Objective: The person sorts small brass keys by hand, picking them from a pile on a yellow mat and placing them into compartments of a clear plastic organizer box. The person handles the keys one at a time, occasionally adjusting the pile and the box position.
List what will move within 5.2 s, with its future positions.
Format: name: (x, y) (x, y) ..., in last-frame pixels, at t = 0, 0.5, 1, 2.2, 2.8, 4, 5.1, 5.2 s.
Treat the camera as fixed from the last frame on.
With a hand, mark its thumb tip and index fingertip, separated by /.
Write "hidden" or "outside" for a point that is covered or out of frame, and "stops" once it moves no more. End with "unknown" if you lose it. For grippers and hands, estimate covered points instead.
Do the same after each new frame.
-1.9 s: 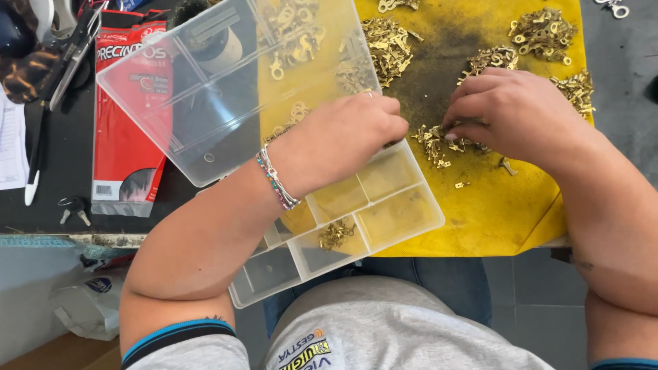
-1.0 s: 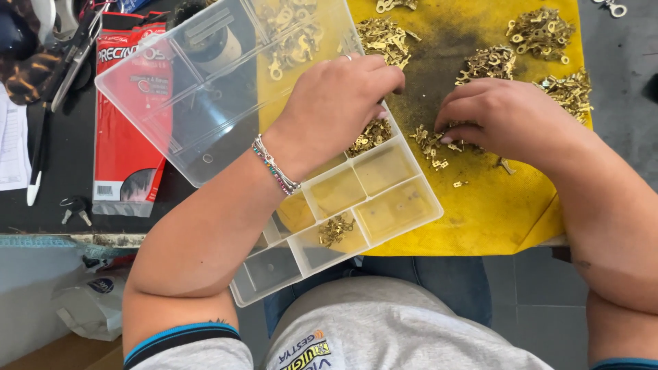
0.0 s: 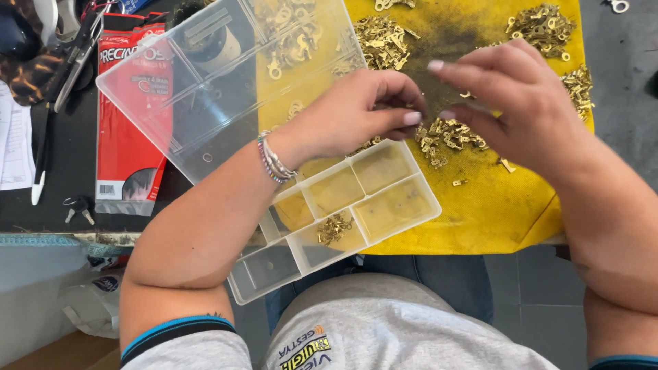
left hand: (418, 119)/(423, 119) (373, 130)/(375, 122) (419, 111)/(416, 99) (377, 124)/(371, 115) (393, 98)/(388, 103) (339, 83)/(344, 87) (324, 95)/(330, 99) (322, 93)/(329, 98)
right hand: (446, 107)/(439, 66) (427, 156)/(415, 132) (431, 132)/(430, 121) (456, 155)/(449, 124) (439, 172)/(427, 136) (445, 149)/(442, 124) stops

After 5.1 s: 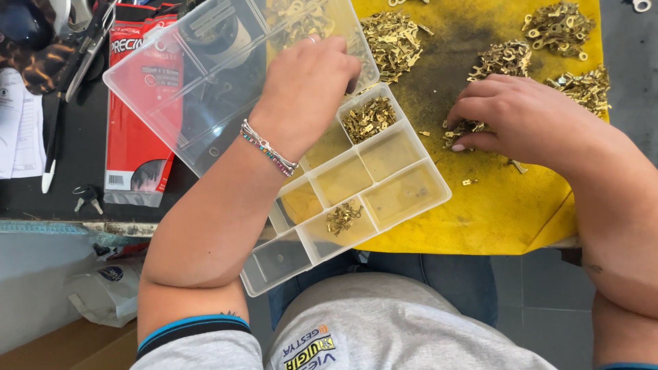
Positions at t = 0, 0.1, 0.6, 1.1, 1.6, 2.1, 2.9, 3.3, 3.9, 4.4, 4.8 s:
left hand: (334, 89)/(341, 93) (333, 87)/(339, 92) (328, 72)/(336, 78) (337, 73)/(347, 75) (338, 68)/(344, 73) (339, 76)/(353, 84) (359, 103)/(346, 111) (455, 138)/(437, 115) (380, 122)/(357, 106) (436, 126)/(423, 103) (449, 136)/(455, 130)
right hand: (456, 148)/(453, 123) (455, 149)/(453, 124) (456, 149)/(454, 124) (456, 149)/(453, 125) (457, 150)/(455, 123) (458, 150)/(454, 122) (460, 138)/(461, 128) (448, 116)/(459, 110) (463, 163)/(448, 136) (453, 124)/(458, 114) (453, 130)/(447, 121)

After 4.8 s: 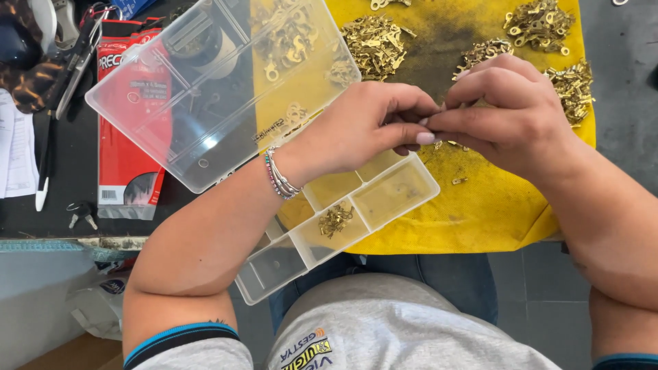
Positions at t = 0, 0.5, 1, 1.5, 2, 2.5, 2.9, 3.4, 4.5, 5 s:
tiny brass key: (411, 134) (411, 134) (411, 134) (409, 134) (407, 133) (414, 111) hidden hidden hidden hidden
left hand: (434, 138)/(439, 131) (361, 112)/(362, 111) (378, 101)/(371, 80) (443, 143)/(430, 141) (369, 128)/(357, 115) (415, 116)/(402, 92) (397, 115)/(375, 114) (372, 116)/(347, 115) (378, 105)/(359, 98) (428, 145)/(437, 128)
right hand: (437, 131)/(431, 122) (440, 158)/(428, 131) (435, 148)/(435, 134) (431, 121)/(432, 116) (410, 137)/(406, 124) (421, 104)/(423, 99) (431, 113)/(421, 90) (457, 133)/(455, 113) (453, 116)/(460, 105) (448, 137)/(435, 139)

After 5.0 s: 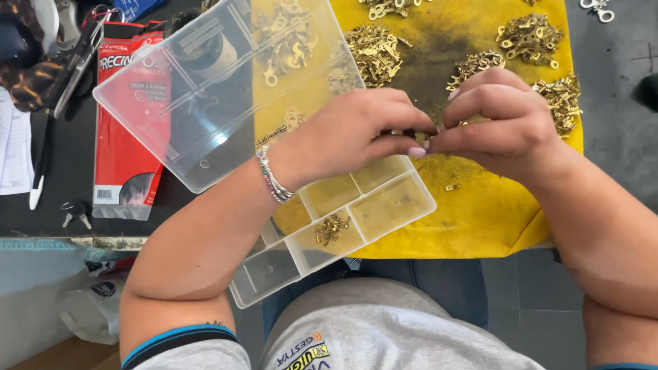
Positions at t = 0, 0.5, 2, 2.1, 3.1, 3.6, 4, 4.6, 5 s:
left hand: (423, 152)/(432, 135) (361, 125)/(361, 116) (388, 114)/(370, 122) (360, 112)/(344, 120) (433, 141)/(428, 107) (405, 115)/(417, 110) (350, 127)/(352, 115) (402, 116)/(399, 102) (433, 148)/(421, 131)
right hand: (442, 144)/(429, 146) (459, 149)/(452, 139) (432, 129)/(435, 111) (440, 137)/(442, 120) (444, 117)/(447, 103) (436, 109)/(432, 86) (466, 131)/(467, 106) (466, 118)/(469, 112) (436, 123)/(434, 122)

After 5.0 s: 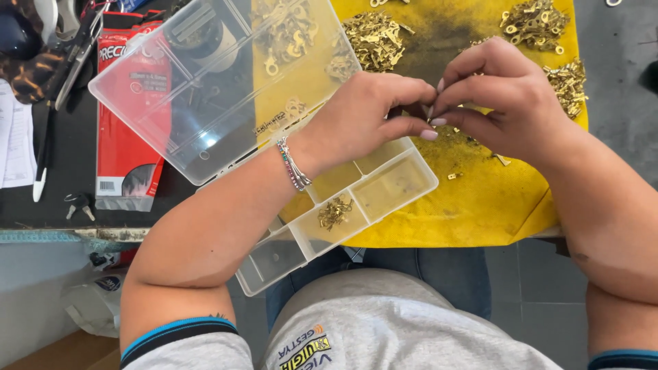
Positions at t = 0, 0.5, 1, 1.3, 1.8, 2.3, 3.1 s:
small flat brass key: (455, 176) (455, 176) (451, 169) (442, 105) hidden hidden hidden
left hand: (435, 135)/(424, 119) (369, 103)/(376, 81) (402, 107)/(396, 89) (440, 120)/(424, 111) (357, 103)/(332, 110) (377, 100)/(355, 111) (360, 112)/(345, 103)
right hand: (439, 110)/(437, 110) (472, 167)/(465, 149) (458, 173)/(458, 168) (446, 106)/(452, 100) (427, 102)/(417, 92) (426, 92)/(427, 88) (444, 131)/(429, 109)

